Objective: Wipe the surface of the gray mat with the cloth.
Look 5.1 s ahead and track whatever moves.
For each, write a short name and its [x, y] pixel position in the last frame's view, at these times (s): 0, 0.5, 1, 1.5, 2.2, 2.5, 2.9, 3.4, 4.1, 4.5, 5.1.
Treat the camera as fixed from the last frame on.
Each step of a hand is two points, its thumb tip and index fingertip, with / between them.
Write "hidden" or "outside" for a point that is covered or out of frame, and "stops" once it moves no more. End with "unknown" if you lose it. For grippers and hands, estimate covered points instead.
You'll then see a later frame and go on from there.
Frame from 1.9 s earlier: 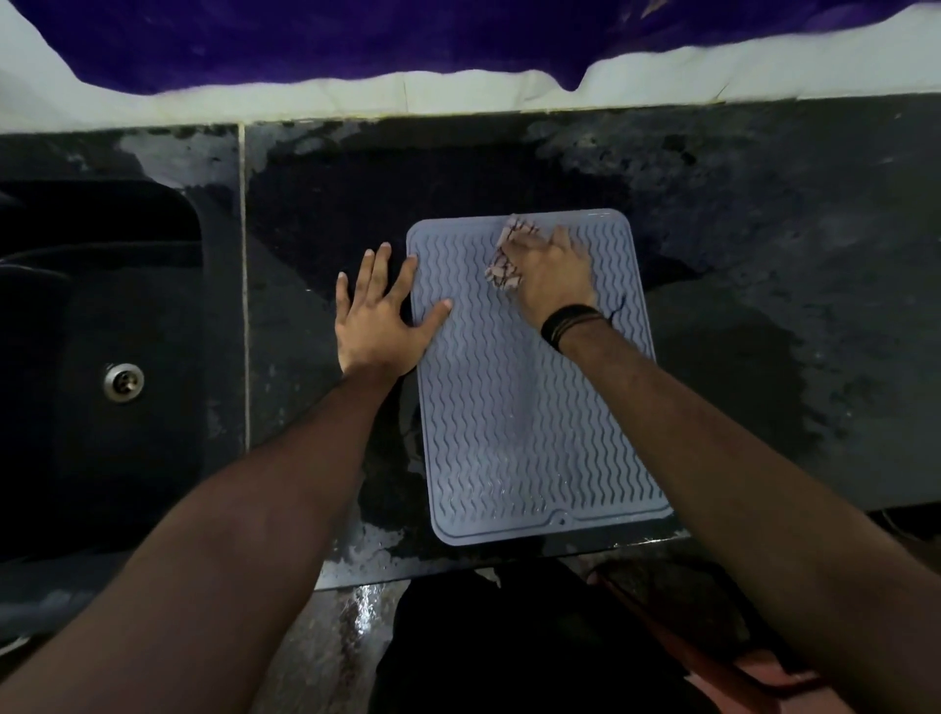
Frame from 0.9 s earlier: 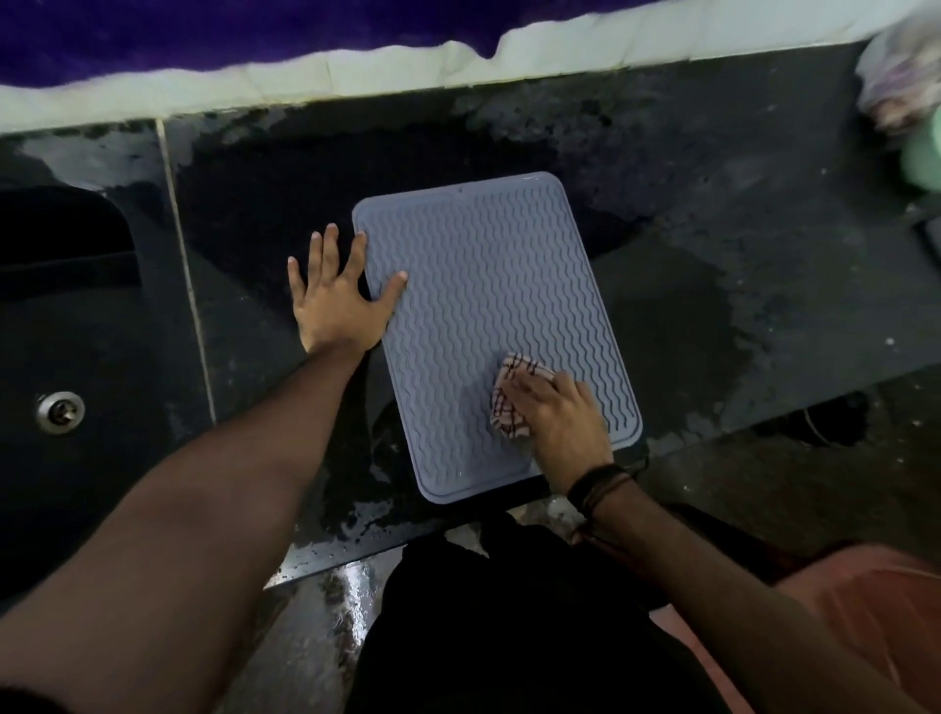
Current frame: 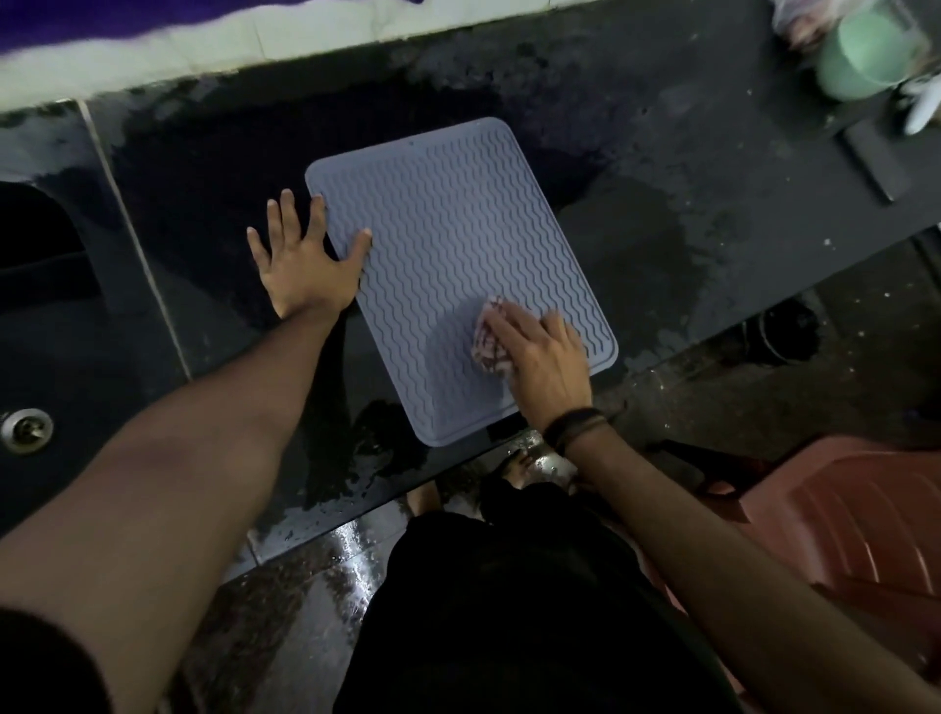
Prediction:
checkered cloth: [497, 336] [523, 393] [498, 322] [511, 293] [546, 319] [518, 307] [547, 354] [485, 261] [457, 218] [449, 203] [459, 140]
left hand: [364, 231]/[311, 199] [363, 229]/[311, 199] [365, 231]/[312, 201] [366, 230]/[312, 201] [370, 231]/[314, 197] [365, 234]/[315, 187] [453, 250]/[417, 214] [445, 254]/[419, 216] [435, 253]/[412, 213] stops
right hand: [517, 364]/[495, 315] [543, 416]/[512, 387] [515, 356]/[497, 315] [530, 319]/[515, 277] [561, 344]/[546, 309] [535, 339]/[515, 302] [568, 385]/[541, 353] [502, 284]/[480, 255] [476, 239]/[451, 209] [468, 206]/[446, 181] [471, 152]/[472, 134]

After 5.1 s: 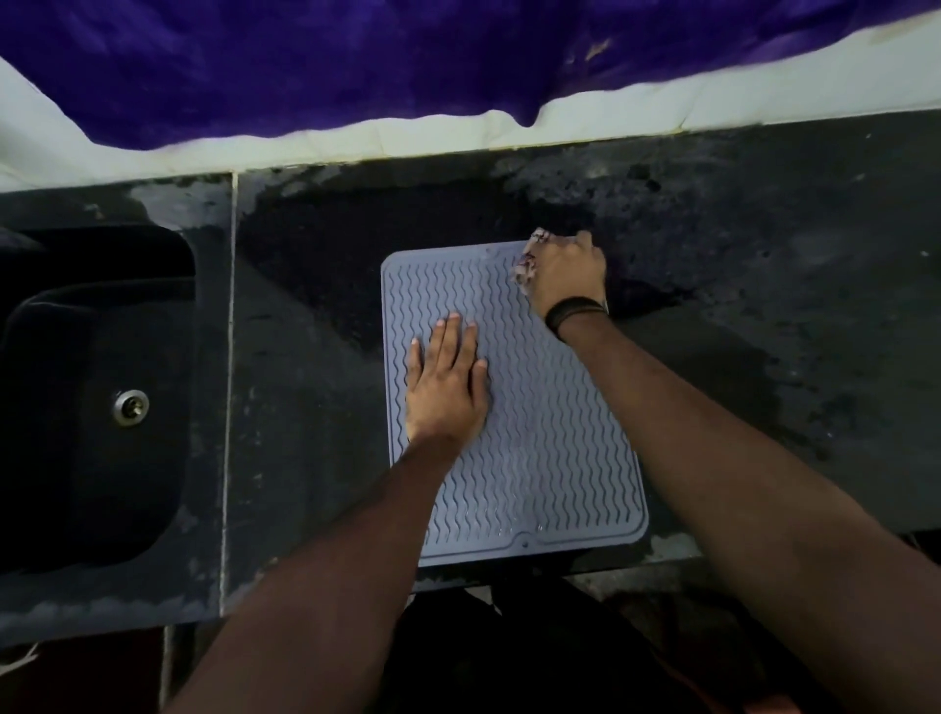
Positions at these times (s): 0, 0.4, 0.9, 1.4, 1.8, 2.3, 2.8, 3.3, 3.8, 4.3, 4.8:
checkered cloth: [532, 259] [507, 264] [500, 268] [494, 289] [503, 263] [518, 387] [534, 449] [529, 437] [563, 550] [567, 484] [542, 380]
left hand: [476, 360]/[464, 320] [476, 360]/[466, 320] [476, 359]/[464, 320] [477, 360]/[463, 321] [477, 361]/[465, 323] [474, 362]/[464, 323] [476, 361]/[466, 323] [500, 373]/[465, 327] [499, 373]/[464, 327] [502, 370]/[464, 326] [509, 368]/[465, 323]
right hand: [540, 273]/[549, 254] [522, 285]/[514, 261] [510, 283]/[503, 266] [496, 304]/[486, 283] [513, 283]/[503, 258] [528, 399]/[519, 368] [536, 491]/[528, 443] [528, 469]/[524, 423] [586, 586]/[567, 537] [568, 521]/[563, 473] [566, 402]/[554, 355]

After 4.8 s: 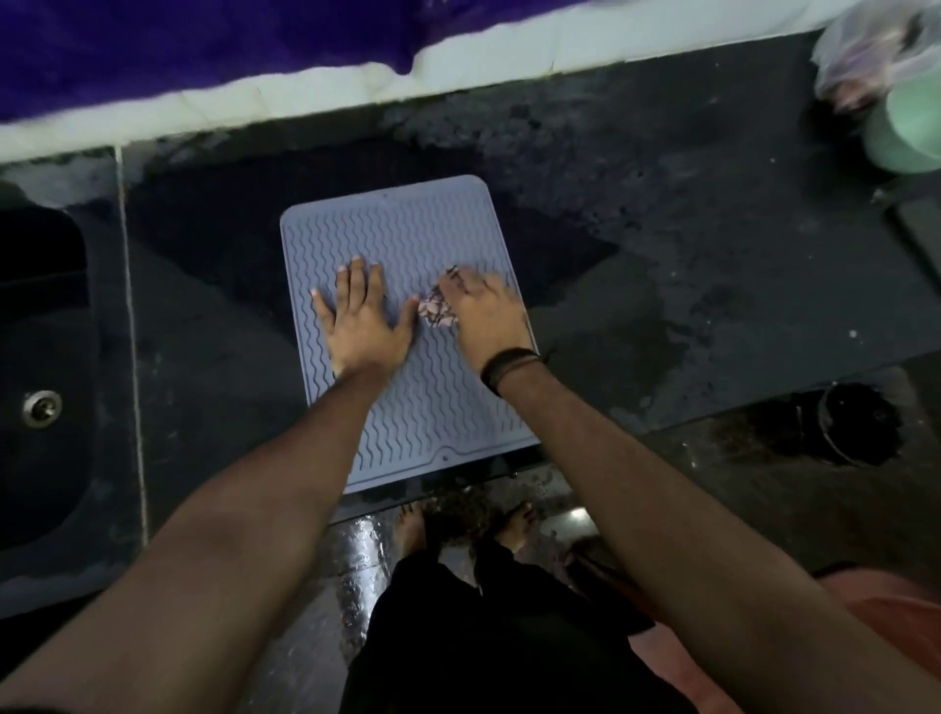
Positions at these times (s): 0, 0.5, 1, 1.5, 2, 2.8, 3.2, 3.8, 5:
checkered cloth: [441, 300] [484, 385] [445, 303] [425, 224] [375, 205] [373, 200] [465, 185] [421, 193] [402, 181]
right hand: [465, 317]/[449, 276] [504, 393]/[475, 368] [455, 326]/[443, 292] [439, 248]/[421, 215] [398, 235]/[376, 198] [381, 207]/[371, 193] [482, 199]/[470, 180] [438, 196]/[421, 177] [425, 207]/[404, 176]

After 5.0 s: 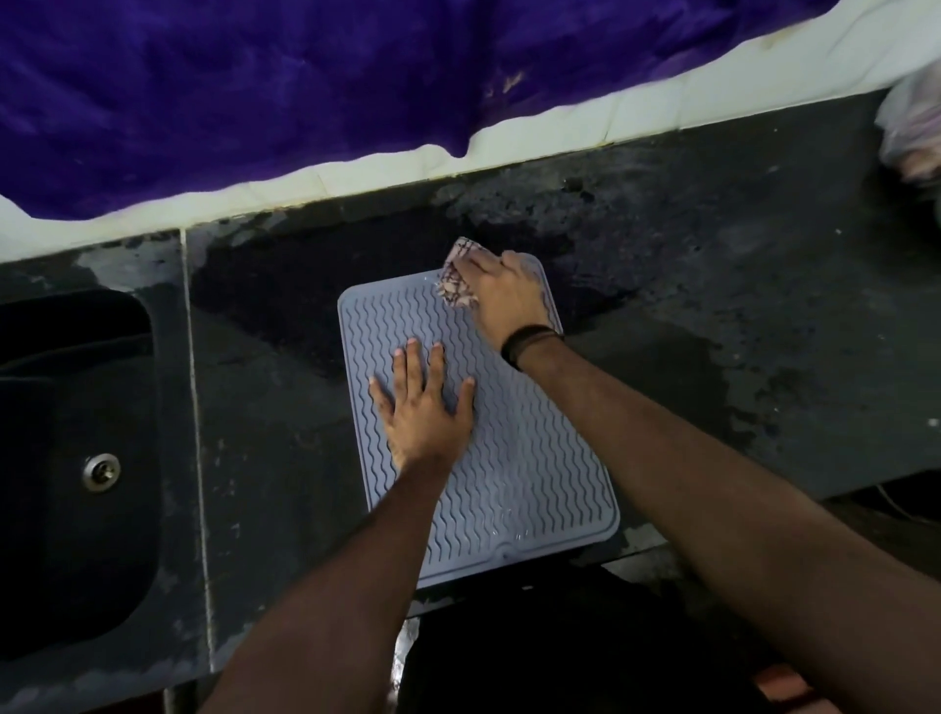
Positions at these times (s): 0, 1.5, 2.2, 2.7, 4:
checkered cloth: [462, 271] [508, 276] [520, 276] [481, 312] [508, 358]
right hand: [485, 298]/[463, 264] [525, 286]/[509, 260] [535, 305]/[526, 265] [494, 328]/[479, 300] [515, 383]/[507, 347]

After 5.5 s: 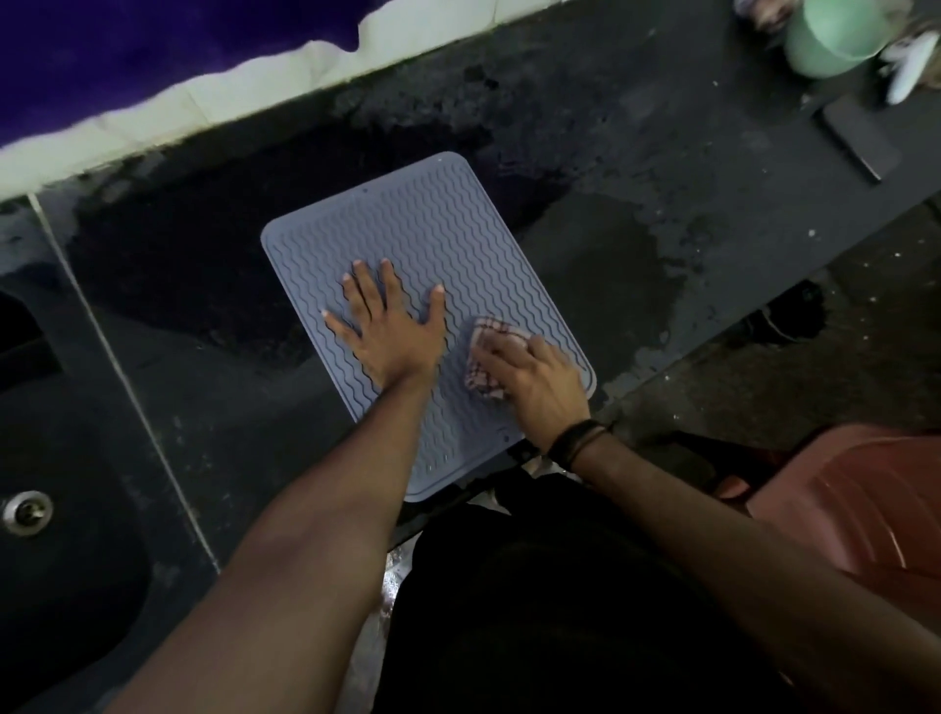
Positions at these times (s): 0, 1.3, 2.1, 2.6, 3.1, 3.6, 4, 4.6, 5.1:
checkered cloth: [493, 356] [471, 426] [544, 355] [532, 296] [544, 293] [552, 309] [479, 231] [429, 184] [476, 201]
right hand: [510, 391]/[484, 356] [502, 442]/[460, 430] [563, 382]/[535, 356] [548, 322]/[522, 293] [565, 325]/[542, 289] [568, 317]/[541, 297] [496, 257]/[475, 229] [459, 180]/[425, 168] [497, 232]/[476, 198]

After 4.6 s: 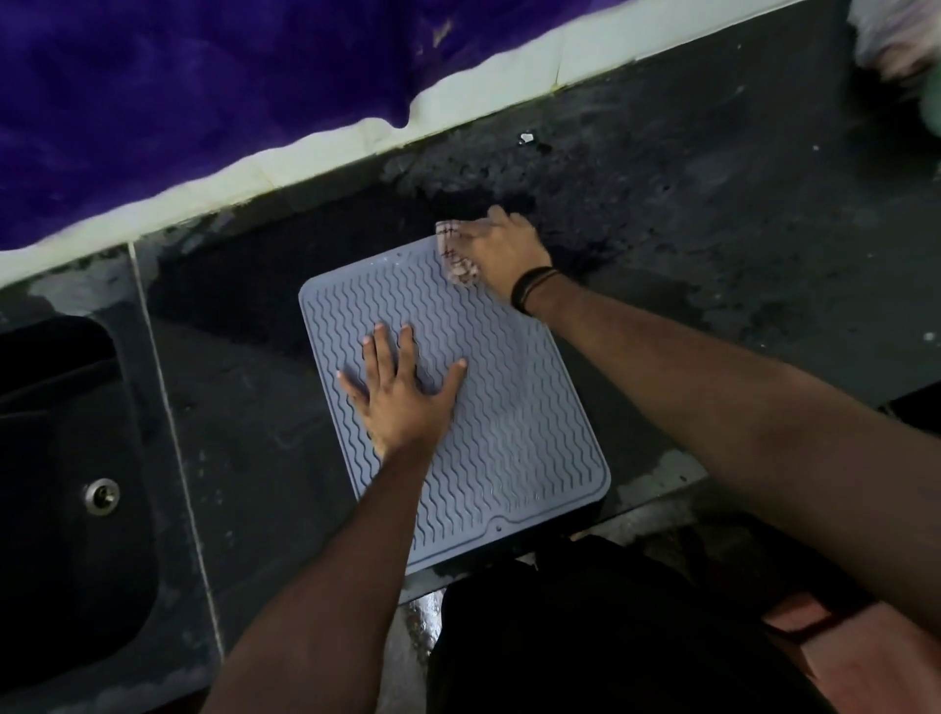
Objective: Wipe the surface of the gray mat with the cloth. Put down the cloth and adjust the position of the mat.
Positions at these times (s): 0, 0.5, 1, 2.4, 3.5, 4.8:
checkered cloth: [457, 253] [504, 273] [518, 305] [617, 467] [258, 357] [190, 291]
left hand: [457, 360]/[400, 323] [456, 357]/[399, 324] [455, 358]/[400, 325] [456, 365]/[402, 326] [213, 408]/[220, 411] [346, 414]/[347, 428]
right hand: [487, 252]/[457, 236] [522, 306]/[506, 268] [537, 337]/[521, 301] [623, 475]/[609, 474] [270, 368]/[265, 353] [528, 355]/[574, 340]

